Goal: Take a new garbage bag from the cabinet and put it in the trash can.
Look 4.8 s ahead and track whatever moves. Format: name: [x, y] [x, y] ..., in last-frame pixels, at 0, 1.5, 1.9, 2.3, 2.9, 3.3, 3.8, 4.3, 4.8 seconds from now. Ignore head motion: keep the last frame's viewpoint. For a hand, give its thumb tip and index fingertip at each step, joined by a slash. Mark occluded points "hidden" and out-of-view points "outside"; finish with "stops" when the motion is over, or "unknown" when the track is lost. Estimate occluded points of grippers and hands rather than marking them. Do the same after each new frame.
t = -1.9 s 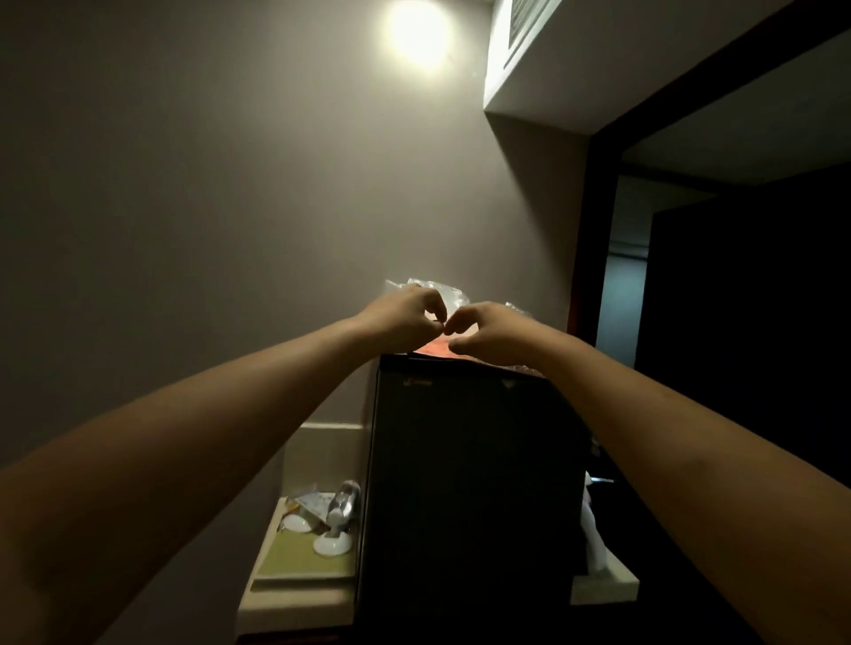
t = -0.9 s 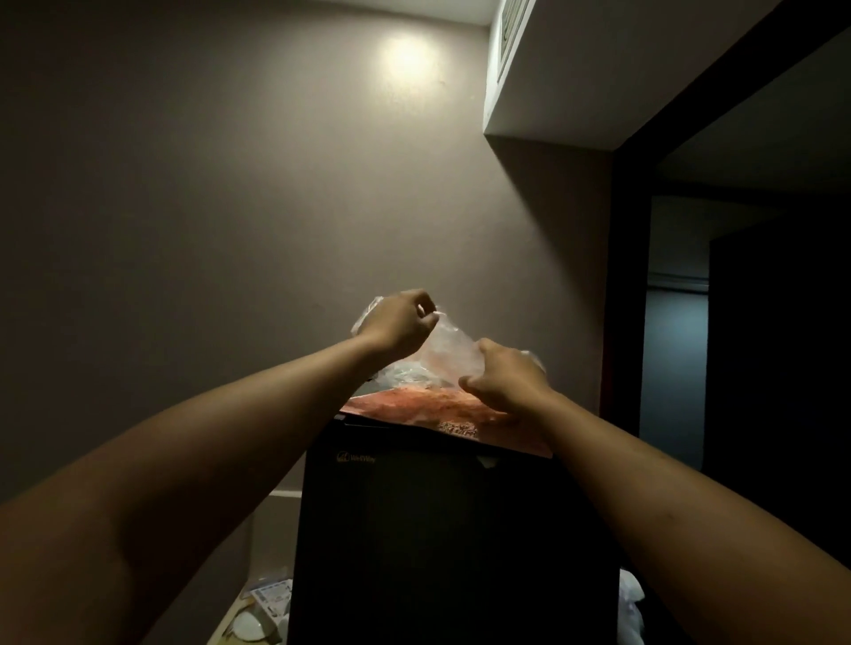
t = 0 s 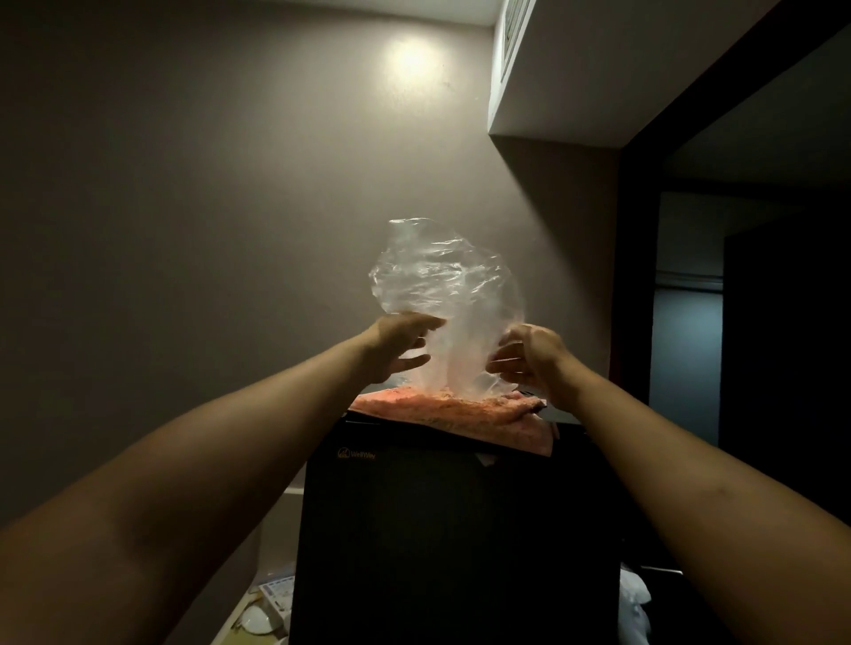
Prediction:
clear plastic garbage bag: [449, 303] outside outside outside outside outside outside outside outside
left hand: [443, 320]/[438, 322] outside outside outside outside outside outside outside outside
right hand: [511, 339]/[494, 348] outside outside outside outside outside outside outside outside

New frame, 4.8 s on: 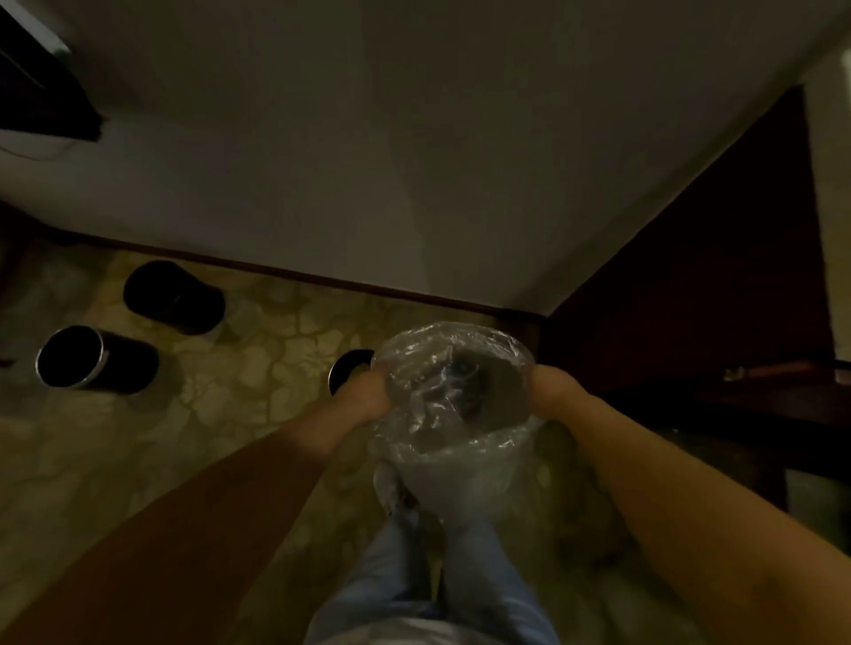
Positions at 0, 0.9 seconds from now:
clear plastic garbage bag: [455, 415] [454, 385]
left hand: [395, 392]/[390, 362] [422, 397]/[410, 365]
right hand: [517, 396]/[517, 392] [495, 371]/[498, 349]

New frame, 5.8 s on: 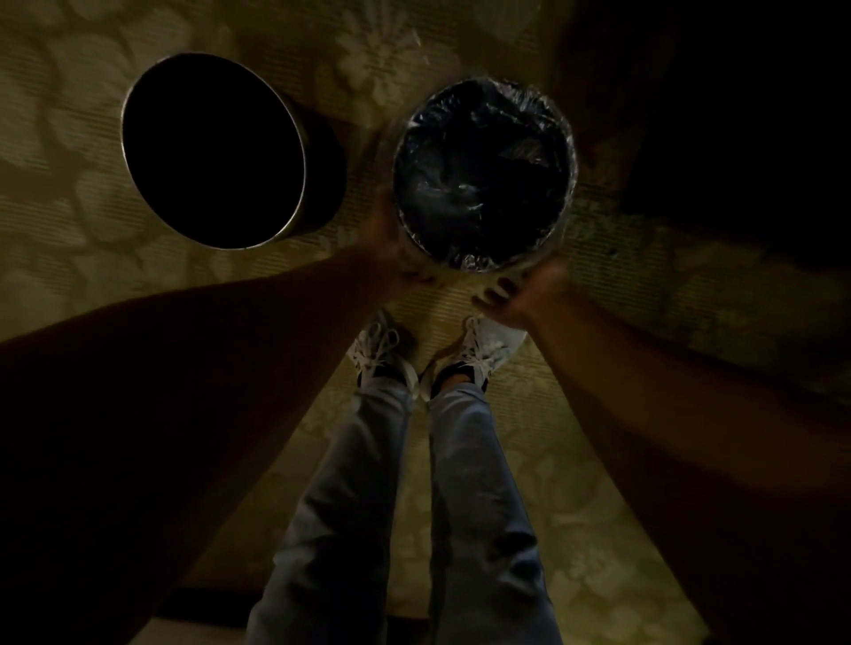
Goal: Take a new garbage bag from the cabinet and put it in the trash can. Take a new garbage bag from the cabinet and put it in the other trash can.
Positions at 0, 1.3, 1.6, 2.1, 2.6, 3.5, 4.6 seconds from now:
black trash can sleeve with metal rim: [219, 153] [184, 160] [169, 144] [526, 213] [513, 200] [489, 176] hidden
left hand: [406, 205]/[422, 214] [237, 265]/[241, 272] [136, 281]/[154, 318] [374, 262]/[367, 305] [388, 231]/[384, 265] [406, 221]/[401, 238] unknown
right hand: [534, 252]/[504, 267] [243, 160]/[305, 135] [289, 114]/[343, 107] [617, 296]/[612, 313] [593, 279]/[578, 275] [544, 240]/[539, 245] unknown

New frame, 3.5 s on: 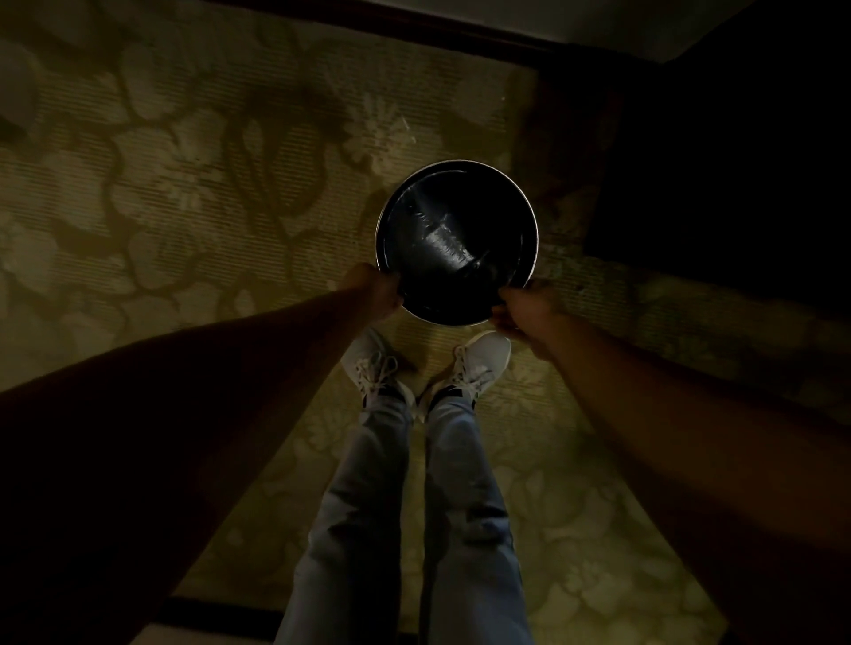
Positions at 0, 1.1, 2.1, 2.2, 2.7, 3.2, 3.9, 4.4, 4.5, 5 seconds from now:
black trash can sleeve with metal rim: [456, 242] [519, 587] hidden hidden hidden hidden hidden hidden hidden hidden

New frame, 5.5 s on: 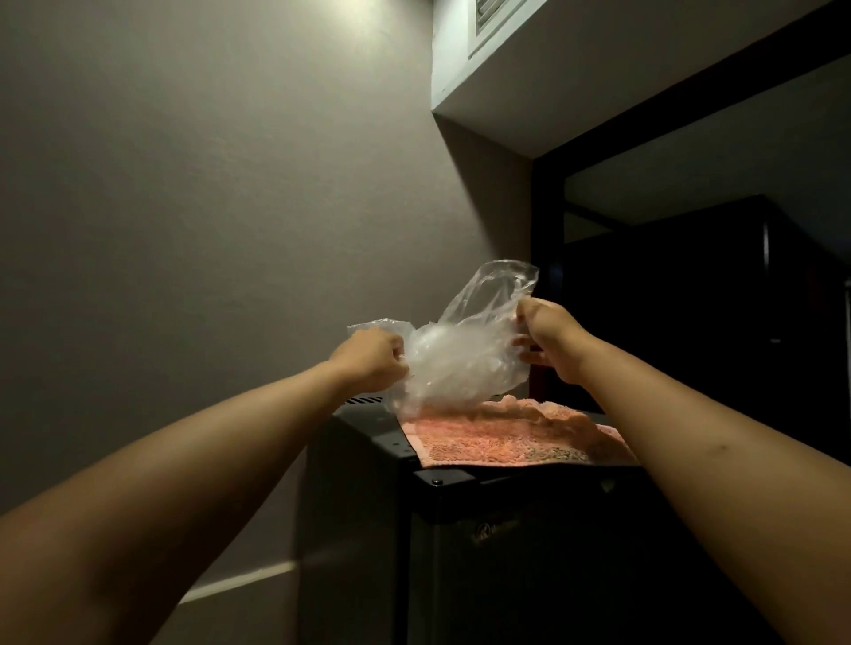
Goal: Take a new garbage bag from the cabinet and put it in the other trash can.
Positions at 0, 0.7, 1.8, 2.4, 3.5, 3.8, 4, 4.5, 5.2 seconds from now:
clear plastic garbage bag: [449, 346] [445, 343] [327, 260] [362, 272] [183, 332] outside outside hidden hidden
crumpled spare clear plastic bags: [459, 368] [492, 381] [434, 366] [401, 360] [401, 360] [401, 360] [401, 360] hidden hidden
left hand: [393, 366]/[390, 370] [378, 336]/[403, 314] [267, 250]/[280, 250] [294, 262]/[311, 266] outside outside unknown
right hand: [520, 308]/[504, 315] [499, 346]/[491, 343] [421, 395]/[450, 361] [439, 267]/[433, 267] [344, 279]/[341, 282] outside outside unknown

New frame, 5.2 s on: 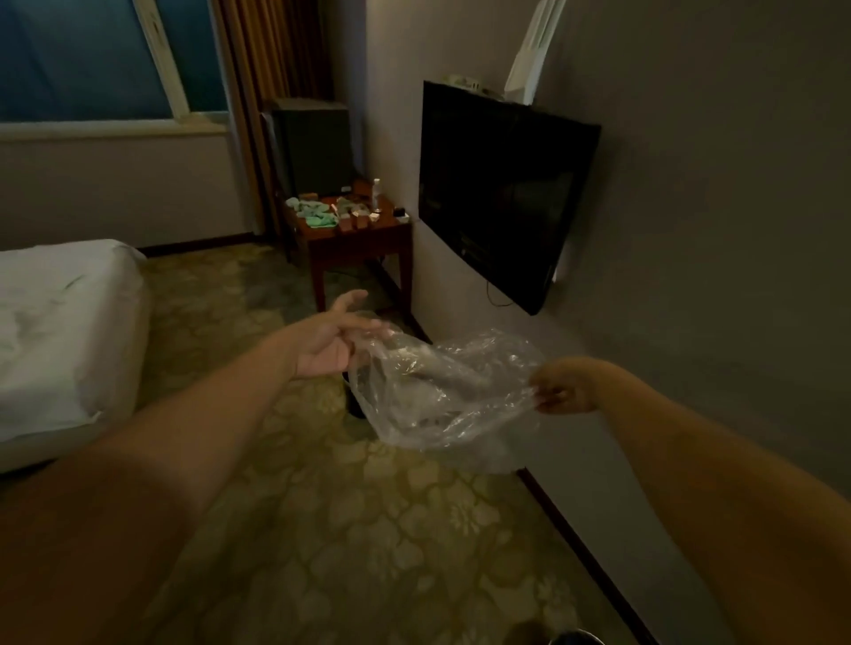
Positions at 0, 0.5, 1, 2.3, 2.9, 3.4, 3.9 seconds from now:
clear plastic garbage bag: [445, 395] [462, 372] [438, 359] [395, 138] [404, 287] [417, 295] [425, 320]
left hand: [380, 331]/[377, 300] [412, 345]/[406, 338] [379, 356]/[396, 352] [387, 144]/[393, 132] [383, 274]/[387, 274] [392, 286]/[397, 280] [401, 314]/[408, 306]
right hand: [532, 389]/[531, 393] [515, 345]/[495, 355] [465, 333]/[456, 334] [413, 134]/[407, 124] [429, 277]/[433, 281] [443, 299]/[455, 287] [449, 326]/[463, 315]

